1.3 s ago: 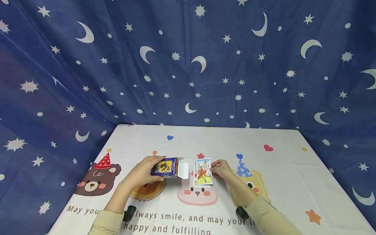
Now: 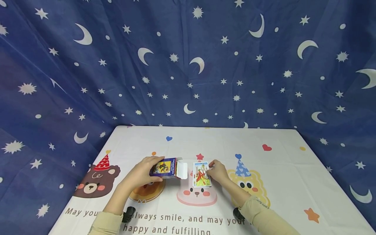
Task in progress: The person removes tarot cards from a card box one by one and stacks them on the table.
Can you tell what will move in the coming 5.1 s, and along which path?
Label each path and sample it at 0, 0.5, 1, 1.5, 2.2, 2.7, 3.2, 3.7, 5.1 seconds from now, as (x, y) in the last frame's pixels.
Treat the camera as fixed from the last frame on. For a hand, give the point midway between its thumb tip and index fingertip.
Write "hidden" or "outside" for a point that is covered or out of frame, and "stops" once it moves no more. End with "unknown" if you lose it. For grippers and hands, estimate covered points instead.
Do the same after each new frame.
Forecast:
right hand: (207, 170) (208, 170) (208, 170) (208, 170) (209, 176) (208, 176) (209, 164) (208, 161) (196, 165)

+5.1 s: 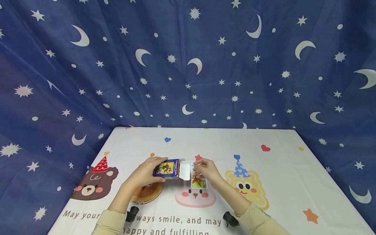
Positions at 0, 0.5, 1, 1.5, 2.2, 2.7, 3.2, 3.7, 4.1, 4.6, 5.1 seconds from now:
blue tarot card box: (167, 168) (169, 169) (170, 170) (171, 170) (169, 169) (162, 167) (159, 165) (158, 167) (158, 167) stops
yellow tarot card with red figure: hidden hidden hidden hidden (186, 171) (187, 169) (190, 168) (195, 170) (198, 170) (200, 171) (202, 169)
left hand: (167, 169) (169, 170) (169, 169) (171, 170) (169, 169) (162, 168) (158, 166) (157, 168) stops
right hand: (194, 166) (190, 167) (185, 167) (185, 169) (188, 172) (192, 170) (198, 166) (202, 166) (204, 168) (206, 166) (207, 166)

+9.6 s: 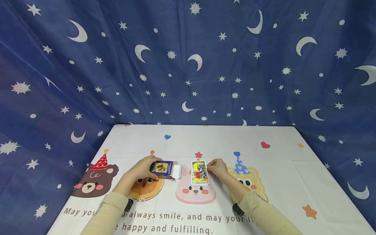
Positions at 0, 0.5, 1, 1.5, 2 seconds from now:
right hand: (207, 168) (208, 170) (207, 176) (195, 166) unknown

